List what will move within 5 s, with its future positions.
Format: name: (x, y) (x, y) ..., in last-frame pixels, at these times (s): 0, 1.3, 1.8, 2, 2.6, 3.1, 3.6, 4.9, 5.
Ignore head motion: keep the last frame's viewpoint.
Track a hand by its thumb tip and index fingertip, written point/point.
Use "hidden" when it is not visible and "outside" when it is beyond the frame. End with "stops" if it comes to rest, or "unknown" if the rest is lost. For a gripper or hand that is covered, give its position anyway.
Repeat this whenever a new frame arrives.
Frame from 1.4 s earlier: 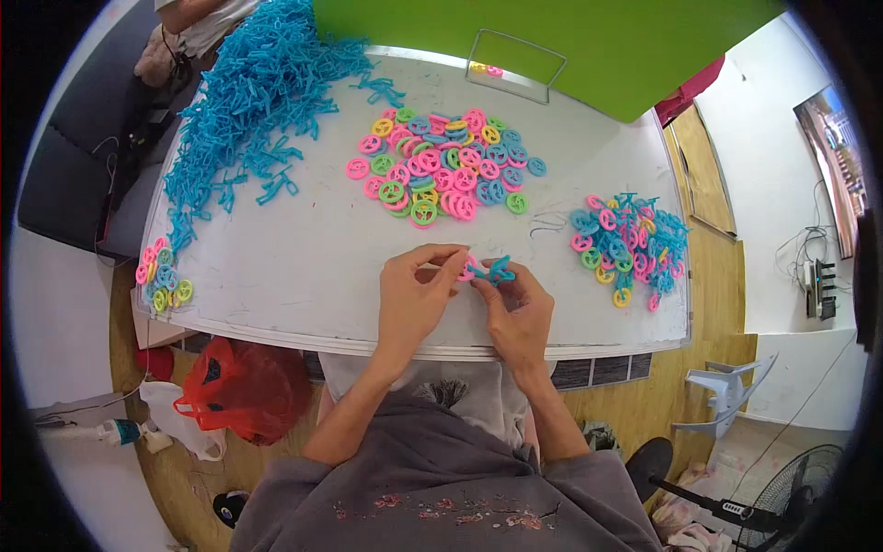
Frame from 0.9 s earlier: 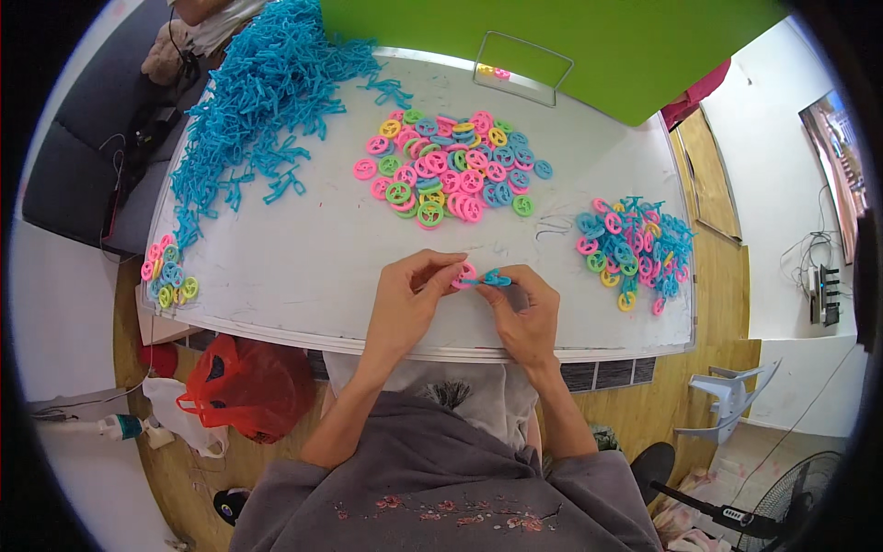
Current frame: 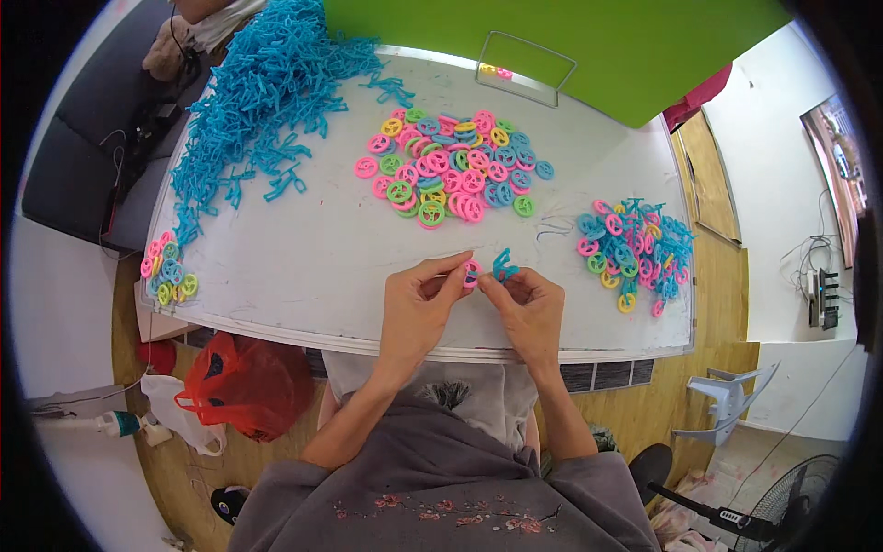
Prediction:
pink toy wheel: hidden (468, 282) (504, 287) (517, 288) hidden hidden hidden hidden hidden
pink toy wheel: hidden hidden hidden hidden (482, 255) (479, 269) (483, 275) (475, 279) (473, 278)
right hand: (484, 278)/(488, 282) (501, 278)/(498, 263) (500, 287)/(504, 268) (514, 273)/(517, 262) (507, 277)/(511, 266) (504, 287)/(505, 275) (497, 280)/(498, 278) (499, 274)/(498, 274) (493, 274)/(493, 276)

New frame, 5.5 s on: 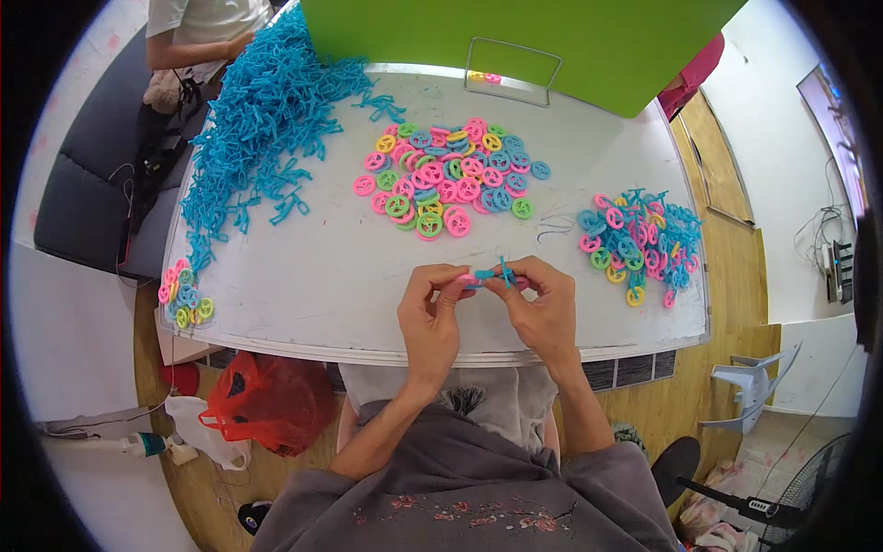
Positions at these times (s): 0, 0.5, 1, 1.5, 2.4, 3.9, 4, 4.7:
blue plastic toy bike frame: (290, 207) (290, 207) (290, 207) (290, 207) (288, 207) (533, 276) (529, 276) (504, 290)
light blue toy wheel: hidden hidden hidden hidden hidden (485, 270) (487, 273) (473, 287)
left hand: (460, 277)/(462, 272) (460, 276)/(463, 278) (460, 277)/(465, 276) (473, 290)/(471, 267) (281, 226)/(274, 209) (477, 252)/(485, 239) (478, 257)/(487, 244) (464, 277)/(470, 267)
right hand: (492, 280)/(496, 271) (488, 286)/(488, 284) (486, 277)/(485, 279) (494, 284)/(502, 278) (648, 218)/(652, 217) (530, 282)/(534, 271) (528, 282)/(532, 271) (506, 293)/(507, 284)

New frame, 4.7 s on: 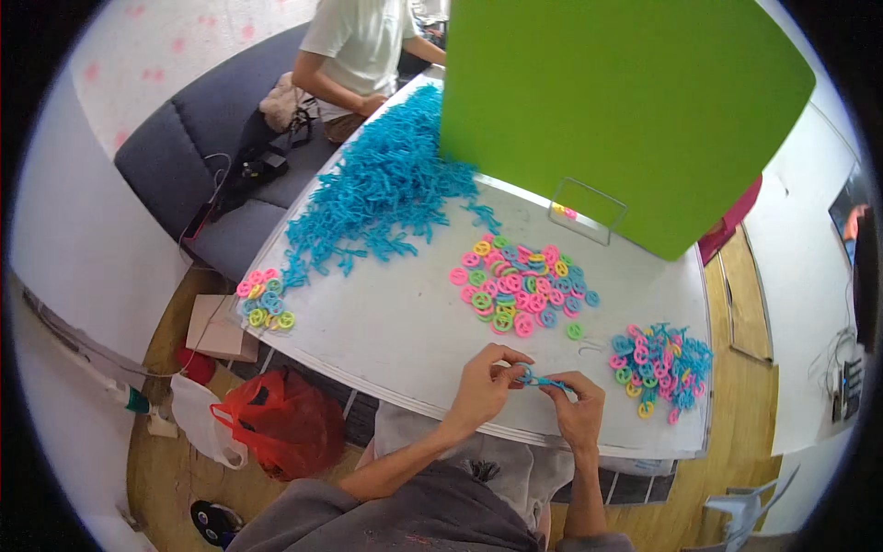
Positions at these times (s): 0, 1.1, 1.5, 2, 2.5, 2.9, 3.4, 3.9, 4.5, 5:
blue plastic toy bike frame: (548, 382) (551, 377) (555, 369) (541, 363) (534, 372) (540, 368) (543, 370) (577, 393) (583, 370) (574, 374)
light blue toy wheel: (524, 375) (532, 377) (537, 366) (518, 361) (516, 366) (518, 367) (519, 364) (555, 405) (569, 397) (562, 402)
light blue toy wheel: (548, 317) (548, 317) (548, 317) (548, 317) (548, 317) (548, 317) (548, 317) (548, 317) (557, 351) (551, 370)
left hand: (520, 366)/(526, 360) (527, 363)/(530, 357) (529, 356)/(534, 350) (511, 360)/(513, 352) (510, 359)/(512, 359) (511, 361)/(515, 361) (514, 364)/(518, 356) (547, 382)/(552, 371) (550, 352)/(555, 339) (541, 371)/(548, 358)
right hand: (547, 386)/(549, 379) (549, 381)/(550, 375) (551, 372)/(553, 368) (540, 369)/(541, 364) (533, 378)/(535, 370) (535, 373)/(531, 369) (537, 376)/(540, 369) (562, 399)/(558, 383) (573, 375)/(572, 369) (563, 376)/(552, 380)

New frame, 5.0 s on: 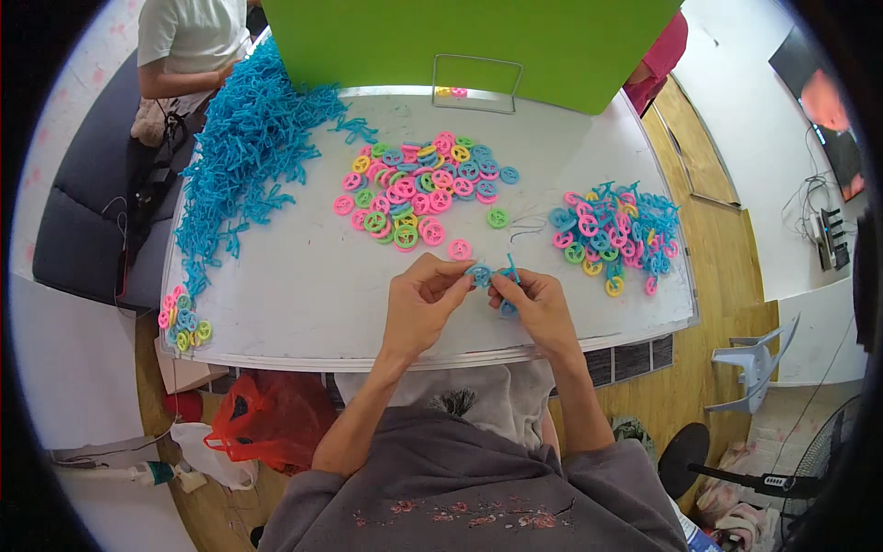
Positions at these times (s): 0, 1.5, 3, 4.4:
blue plastic toy bike frame: (506, 273) (485, 293) (475, 292) hidden
light blue toy wheel: (508, 308) (476, 308) (467, 319) hidden
light blue toy wheel: (479, 276) (456, 295) (451, 292) hidden
left hand: (467, 281)/(471, 262) (450, 284)/(458, 276) (444, 286)/(453, 275) (288, 220)/(285, 198)
right hand: (498, 278)/(488, 286) (472, 295)/(476, 289) (467, 293)/(473, 288) (627, 221)/(632, 216)

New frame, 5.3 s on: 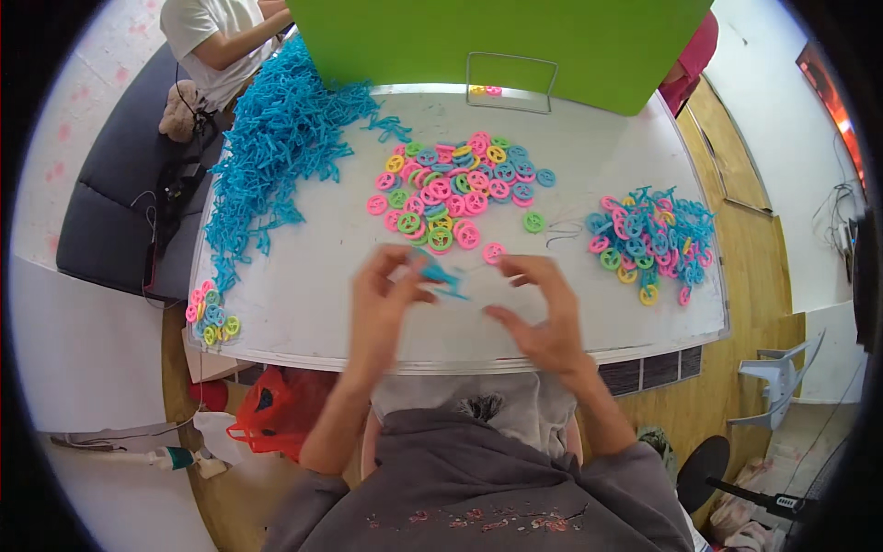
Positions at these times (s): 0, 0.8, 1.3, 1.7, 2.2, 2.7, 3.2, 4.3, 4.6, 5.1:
blue plastic toy bike frame: (437, 275) (538, 289) (523, 301) (522, 293) (516, 288) (511, 290) (512, 286) (543, 274) (530, 286) (522, 287)
pink toy wheel: (494, 253) (490, 271) (489, 291) (493, 289) (489, 287) (489, 295) (488, 290) (534, 301) (533, 303) (530, 307)
pink toy wheel: hidden (466, 238) (466, 238) (466, 238) (466, 238) (466, 238) (466, 238) (467, 239) (501, 281) (492, 282)
left hand: (415, 261)/(416, 257) (491, 275)/(489, 264) (493, 287)/(493, 288) (495, 287)/(497, 287) (482, 283)/(491, 273) (473, 291)/(485, 285) (473, 289)/(483, 284) (470, 241)/(463, 226) (500, 277)/(497, 272) (491, 278)/(488, 274)
right hand: (499, 299)/(509, 265) (540, 293)/(539, 283) (533, 304)/(523, 293) (524, 301)/(518, 289) (517, 293)/(514, 285) (513, 295)/(507, 295) (510, 290)/(506, 287) (532, 285)/(529, 273) (527, 294)/(524, 279) (516, 302)/(511, 284)

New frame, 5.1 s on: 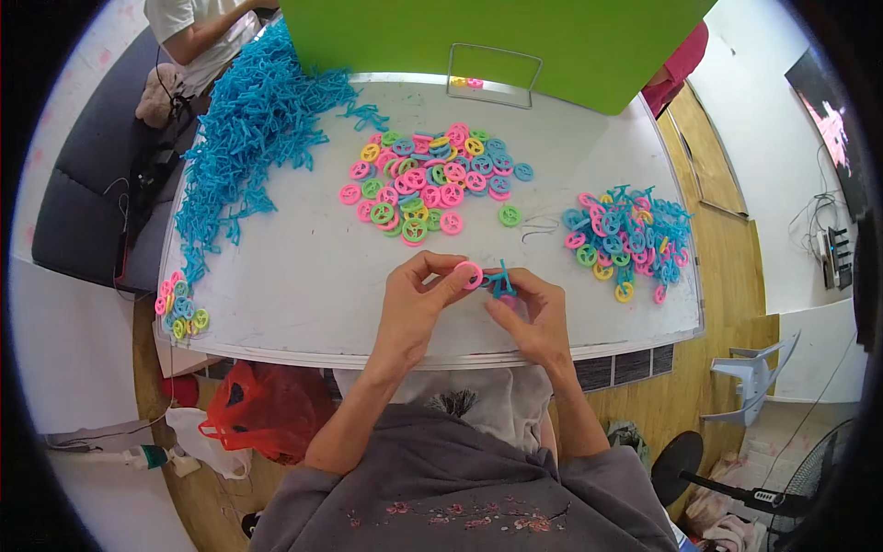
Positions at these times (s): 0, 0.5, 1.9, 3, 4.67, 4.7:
pink toy wheel: (506, 301) hidden (484, 316) (505, 315) hidden hidden
green toy wheel: (414, 229) (414, 229) (414, 229) (414, 229) (422, 242) (430, 249)
left hand: (468, 270)/(465, 266) (467, 275)/(462, 275) (454, 273)/(459, 267) (467, 291)/(464, 268) (420, 244)/(415, 226) (427, 252)/(420, 235)
right hand: (492, 295)/(488, 277) (486, 283)/(486, 280) (473, 282)/(475, 275) (512, 291)/(515, 261) (484, 283)/(485, 272) (483, 283)/(484, 272)

